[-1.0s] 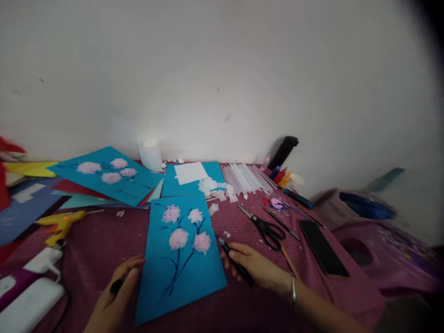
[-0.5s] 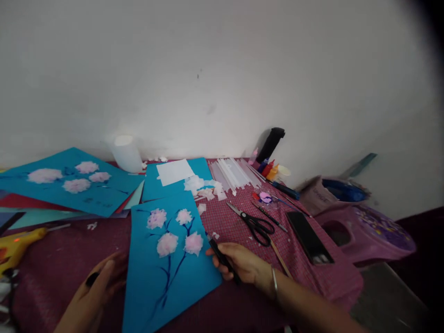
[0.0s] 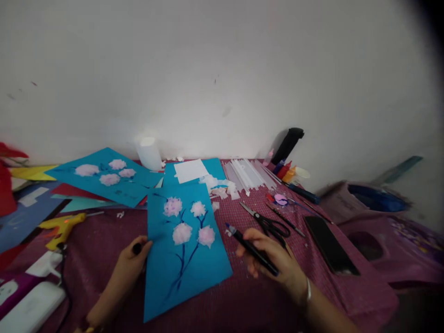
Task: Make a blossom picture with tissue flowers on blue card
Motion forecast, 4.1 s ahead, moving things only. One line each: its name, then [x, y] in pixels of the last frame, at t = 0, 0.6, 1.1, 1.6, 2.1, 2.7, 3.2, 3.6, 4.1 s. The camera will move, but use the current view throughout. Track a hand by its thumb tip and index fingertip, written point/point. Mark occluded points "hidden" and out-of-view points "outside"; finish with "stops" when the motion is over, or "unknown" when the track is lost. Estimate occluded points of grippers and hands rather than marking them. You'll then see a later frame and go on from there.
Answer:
blue card with four tissue flowers and branches: [183, 243] [186, 220] [189, 225] hidden hidden [185, 228] stops
black marker with blue tip: [254, 251] [240, 237] [252, 240] [232, 247] [230, 246] stops
black marker cap: [137, 249] [146, 228] [149, 232] hidden hidden [147, 236] stops
left hand: [155, 235]/[150, 242] [163, 224]/[158, 228] [162, 226]/[160, 228] unknown
right hand: [251, 240]/[244, 239] [256, 230]/[241, 233] [240, 239]/[241, 237] [222, 248]/[221, 241] [221, 247]/[219, 242] [221, 251]/[217, 244] stops

